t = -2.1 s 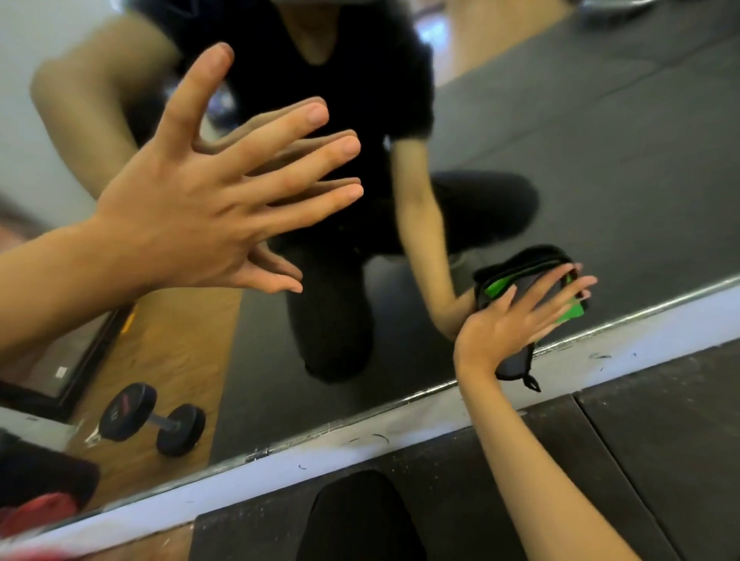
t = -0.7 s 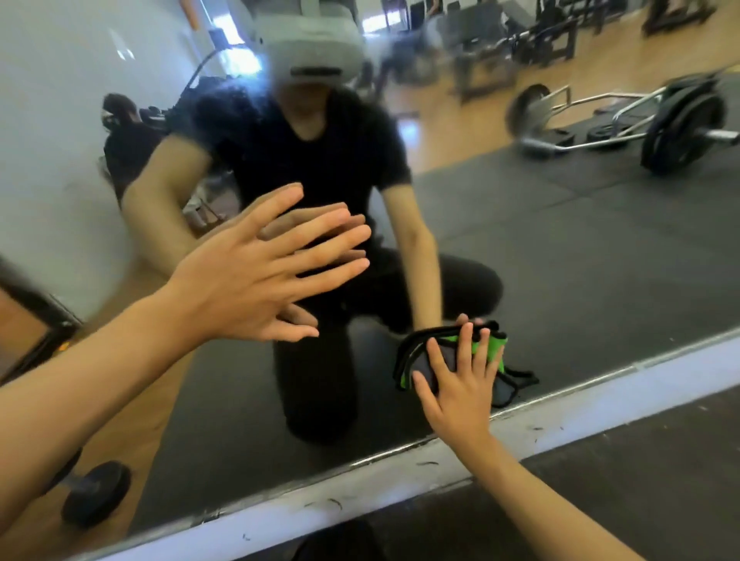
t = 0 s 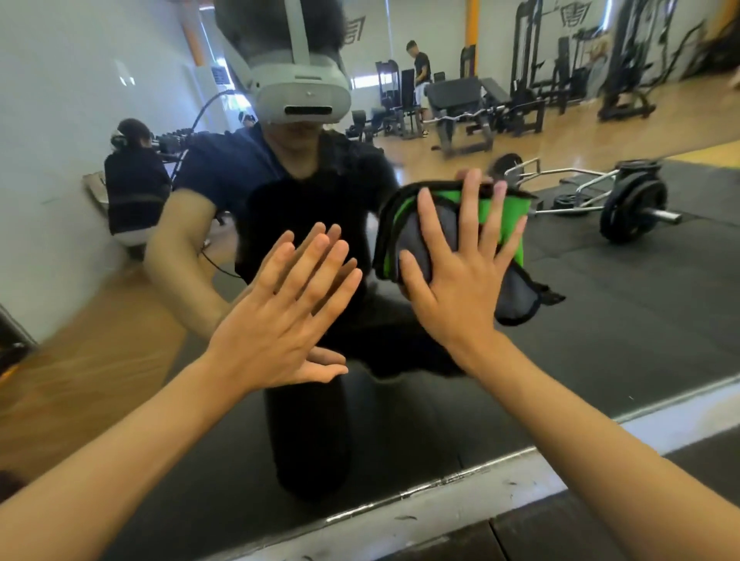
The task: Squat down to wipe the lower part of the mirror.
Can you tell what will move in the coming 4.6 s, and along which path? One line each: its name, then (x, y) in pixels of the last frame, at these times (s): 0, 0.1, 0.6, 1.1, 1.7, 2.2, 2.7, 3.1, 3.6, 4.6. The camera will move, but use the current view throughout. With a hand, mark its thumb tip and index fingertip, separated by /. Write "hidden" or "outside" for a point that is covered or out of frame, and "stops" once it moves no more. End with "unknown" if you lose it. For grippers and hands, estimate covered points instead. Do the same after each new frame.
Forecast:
green and gray cleaning cloth: (460, 249) (456, 199) (426, 153) (443, 189) (466, 236) (503, 155) (503, 305) (501, 307) (502, 315) (482, 192)
left hand: (346, 348)/(343, 253) (347, 345)/(339, 247) (349, 336)/(324, 234) (353, 339)/(324, 236) (352, 338)/(327, 237) (349, 333)/(320, 236) (348, 335)/(331, 247) (350, 333)/(332, 246) (406, 330)/(384, 246) (418, 317)/(380, 226)
right hand: (403, 245)/(423, 188) (403, 189)/(429, 125) (365, 146)/(383, 75) (382, 182)/(406, 112) (421, 229)/(450, 175) (442, 152)/(466, 86) (452, 313)/(459, 273) (455, 311)/(464, 269) (457, 313)/(467, 271) (428, 200)/(428, 140)

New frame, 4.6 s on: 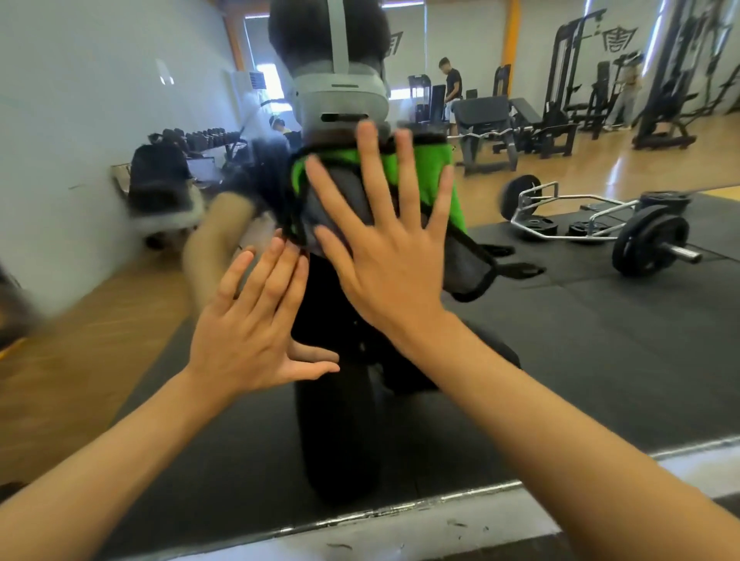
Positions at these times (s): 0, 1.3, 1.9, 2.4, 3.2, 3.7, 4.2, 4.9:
green and gray cleaning cloth: (385, 214) (395, 215) (488, 288) (426, 419) (507, 364) (507, 397) (496, 441) (487, 392)
left hand: (335, 339)/(284, 240) (336, 339)/(290, 244) (337, 336)/(286, 244) (329, 355)/(350, 299) (324, 373)/(346, 312) unknown
right hand: (324, 218)/(326, 156) (334, 213)/(338, 154) (440, 286)/(451, 237) (388, 422)/(389, 391) (483, 342)/(517, 322) (486, 379)/(522, 369) (473, 424)/(516, 415) (459, 371)/(496, 347)

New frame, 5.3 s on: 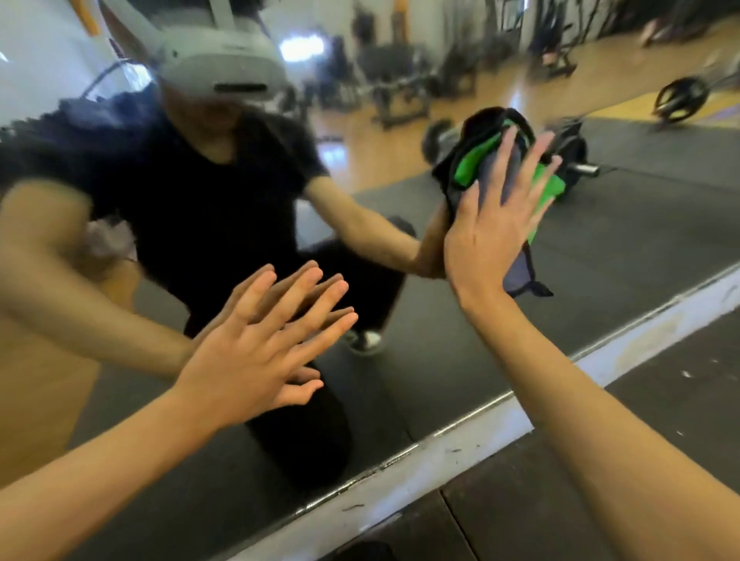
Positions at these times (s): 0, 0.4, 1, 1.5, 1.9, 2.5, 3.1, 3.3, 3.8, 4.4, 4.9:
green and gray cleaning cloth: (503, 191) (536, 172) (534, 156) (544, 189) (445, 44) (564, 136) (558, 58) (476, 79) (529, 207) (558, 174) (498, 257)
left hand: (317, 363)/(340, 297) (310, 365)/(337, 294) (372, 289)/(372, 219) (398, 231)/(376, 137) (390, 227)/(332, 135) (386, 227)/(361, 142) (383, 227)/(353, 146) (383, 227)/(351, 145) (380, 228)/(363, 150) (383, 228)/(370, 153) (381, 225)/(363, 152)
right hand: (477, 178)/(513, 138) (515, 161)/(558, 123) (482, 157)/(502, 95) (496, 200)/(507, 145) (396, 54)/outside (515, 152)/(520, 91) (514, 56)/outside (436, 101)/(414, 35) (482, 225)/(479, 179) (514, 169)/(538, 117) (457, 261)/(463, 215)

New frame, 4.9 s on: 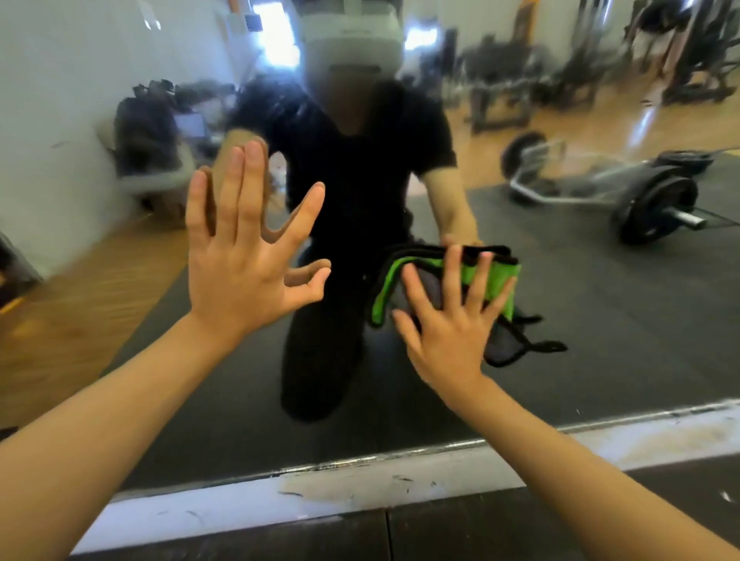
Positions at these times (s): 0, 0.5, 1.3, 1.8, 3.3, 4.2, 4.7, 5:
green and gray cleaning cloth: (445, 303) (436, 303) (415, 271) (447, 354) (481, 426) (495, 367) (502, 342) (514, 271)
left hand: (320, 245)/(299, 174) (319, 244)/(300, 176) (315, 244)/(299, 174) (307, 242)/(299, 177) (365, 339)/(403, 289) stops
right hand: (405, 295)/(416, 251) (388, 312)/(391, 269) (367, 276)/(369, 224) (407, 358)/(406, 323) (443, 427)/(435, 410) (453, 359)/(475, 329) (467, 334)/(484, 301) (468, 268)/(500, 227)

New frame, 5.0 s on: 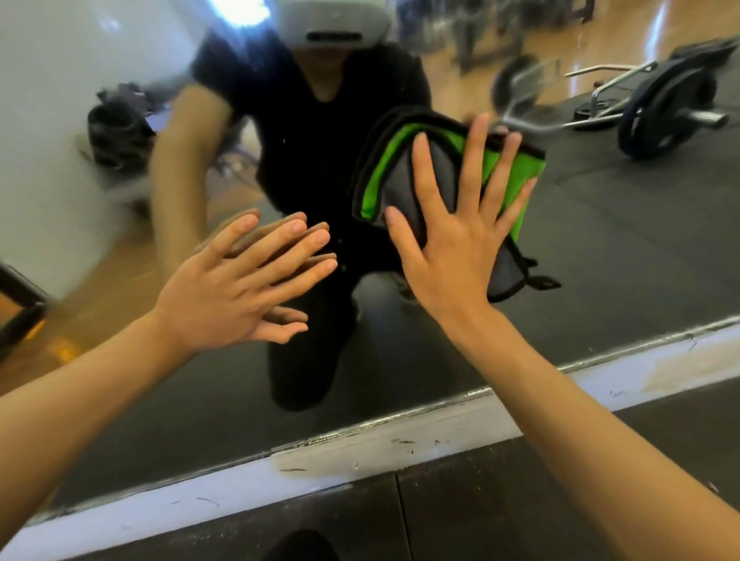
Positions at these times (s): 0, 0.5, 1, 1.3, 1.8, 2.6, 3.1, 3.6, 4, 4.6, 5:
green and gray cleaning cloth: (451, 197) (427, 199) (420, 219) (456, 342) (469, 344) (465, 308) (470, 354) (519, 346) (496, 374) (570, 328) (524, 335)
left hand: (307, 305)/(324, 243) (309, 306)/(328, 244) (309, 305)/(327, 244) (309, 304)/(327, 242) (308, 305)/(324, 243) (312, 291)/(323, 231) (395, 321)/(434, 250) (400, 318)/(435, 252) (401, 317)/(435, 252) (397, 313)/(429, 252) (402, 315)/(426, 245)
right hand: (398, 203)/(426, 145) (373, 213)/(381, 156) (367, 231)/(379, 173) (422, 344)/(424, 309) (433, 347)/(431, 313) (435, 304)/(471, 273) (438, 347)/(491, 335) (509, 326)/(547, 328) (485, 359)/(497, 354) (555, 313)/(587, 316) (491, 335)/(536, 304)

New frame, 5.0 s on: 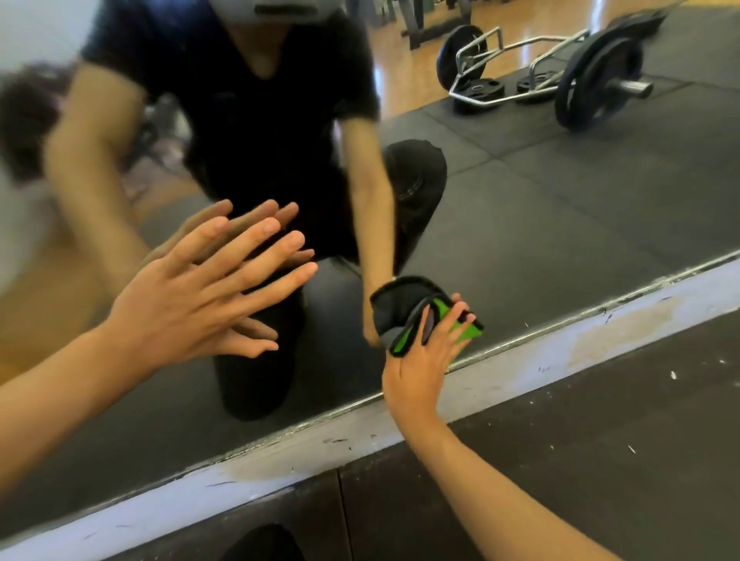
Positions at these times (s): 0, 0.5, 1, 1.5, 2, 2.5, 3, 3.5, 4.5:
green and gray cleaning cloth: (430, 327) (444, 307) (424, 302) (394, 315) (371, 207) (345, 175) (331, 72) (334, 77) outside
left hand: (284, 321)/(300, 240) (287, 306)/(289, 225) (282, 303)/(270, 219) (286, 308)/(264, 213) (280, 314)/(247, 223) (279, 311)/(247, 221) (279, 311)/(250, 223) (279, 311)/(248, 221) (276, 318)/(249, 221)
right hand: (401, 329)/(438, 294) (400, 304)/(413, 258) (380, 295)/(380, 264) (350, 307)/(346, 271) (308, 212)/(324, 130) (289, 186)/(291, 95) (267, 100)/outside (285, 110)/outside outside

